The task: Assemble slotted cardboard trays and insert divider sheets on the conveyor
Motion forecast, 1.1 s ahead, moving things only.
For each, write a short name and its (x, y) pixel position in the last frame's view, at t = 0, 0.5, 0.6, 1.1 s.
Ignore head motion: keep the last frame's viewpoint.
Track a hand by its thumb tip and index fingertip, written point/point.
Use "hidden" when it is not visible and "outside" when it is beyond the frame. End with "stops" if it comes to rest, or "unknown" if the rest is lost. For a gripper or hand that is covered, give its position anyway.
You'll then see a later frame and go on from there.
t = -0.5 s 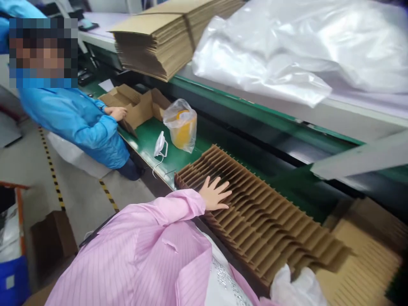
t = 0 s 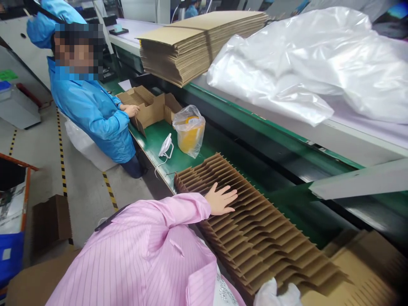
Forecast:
assembled cardboard grid tray: (254, 226) (246, 222) (244, 218) (241, 208)
left hand: (235, 210)/(238, 198) (232, 206)/(237, 195) (232, 205)/(237, 195) (231, 201)/(240, 191)

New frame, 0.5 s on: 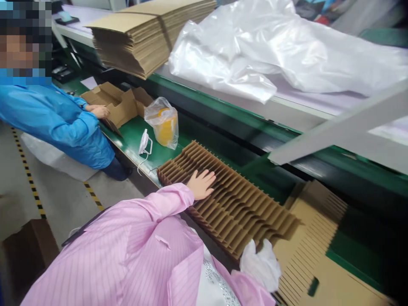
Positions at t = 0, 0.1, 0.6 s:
assembled cardboard grid tray: (226, 201) (225, 198) (221, 189)

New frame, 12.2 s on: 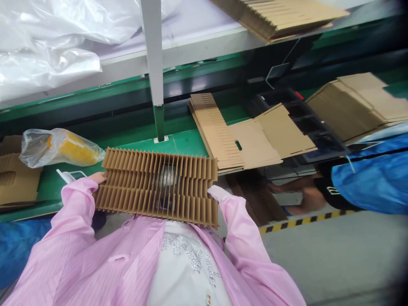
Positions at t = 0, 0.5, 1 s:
assembled cardboard grid tray: (158, 185) (174, 190) (233, 242)
left hand: (105, 178)/(108, 179) (118, 171)/(120, 172) (170, 197)/(170, 195)
right hand: (212, 195)/(211, 200) (230, 211)/(224, 211) (304, 291)/(290, 284)

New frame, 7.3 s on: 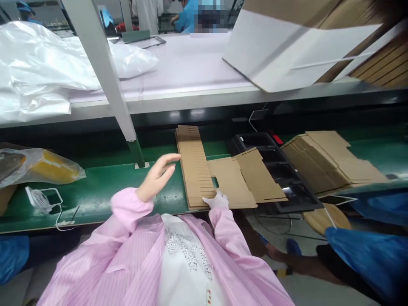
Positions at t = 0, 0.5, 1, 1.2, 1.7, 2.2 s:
long slotted cardboard strip: (194, 166) (195, 165) (196, 165) (196, 165) (214, 157) (214, 208)
right hand: (203, 200)/(215, 193) (200, 209)/(198, 203) (199, 205)/(197, 201) (202, 202)/(199, 202) (232, 198)/(232, 194) (267, 242)/(262, 231)

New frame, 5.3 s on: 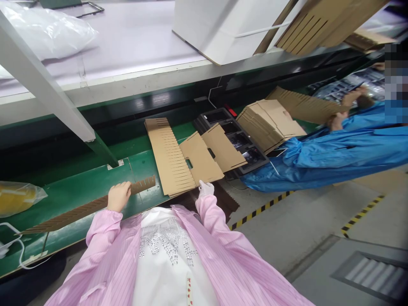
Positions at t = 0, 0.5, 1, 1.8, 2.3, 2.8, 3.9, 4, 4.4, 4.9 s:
long slotted cardboard strip: (94, 205) (94, 207) (97, 207) (97, 206) (96, 206) (95, 205) (88, 194) (86, 195) (93, 195) (92, 191)
notched cardboard divider sheet: (201, 159) (206, 158) (211, 178) (155, 202) (142, 211) (137, 213) (144, 204) (142, 207) (135, 201) (130, 204)
left hand: (128, 189)/(130, 189) (131, 190)/(130, 191) (134, 191)/(132, 193) (131, 187)/(132, 189) (131, 188)/(132, 188) (131, 187)/(131, 187) (125, 177)/(125, 178) (124, 177)/(124, 177) (123, 180)/(126, 179) (123, 177)/(124, 176)
right hand: (200, 176)/(198, 179) (210, 176)/(210, 177) (251, 163)/(244, 155) (164, 162)/(167, 154) (161, 168)/(166, 160) (157, 171)/(163, 162) (142, 162)/(144, 161) (140, 164)/(142, 162) (145, 163)/(149, 164) (141, 164)/(146, 165)

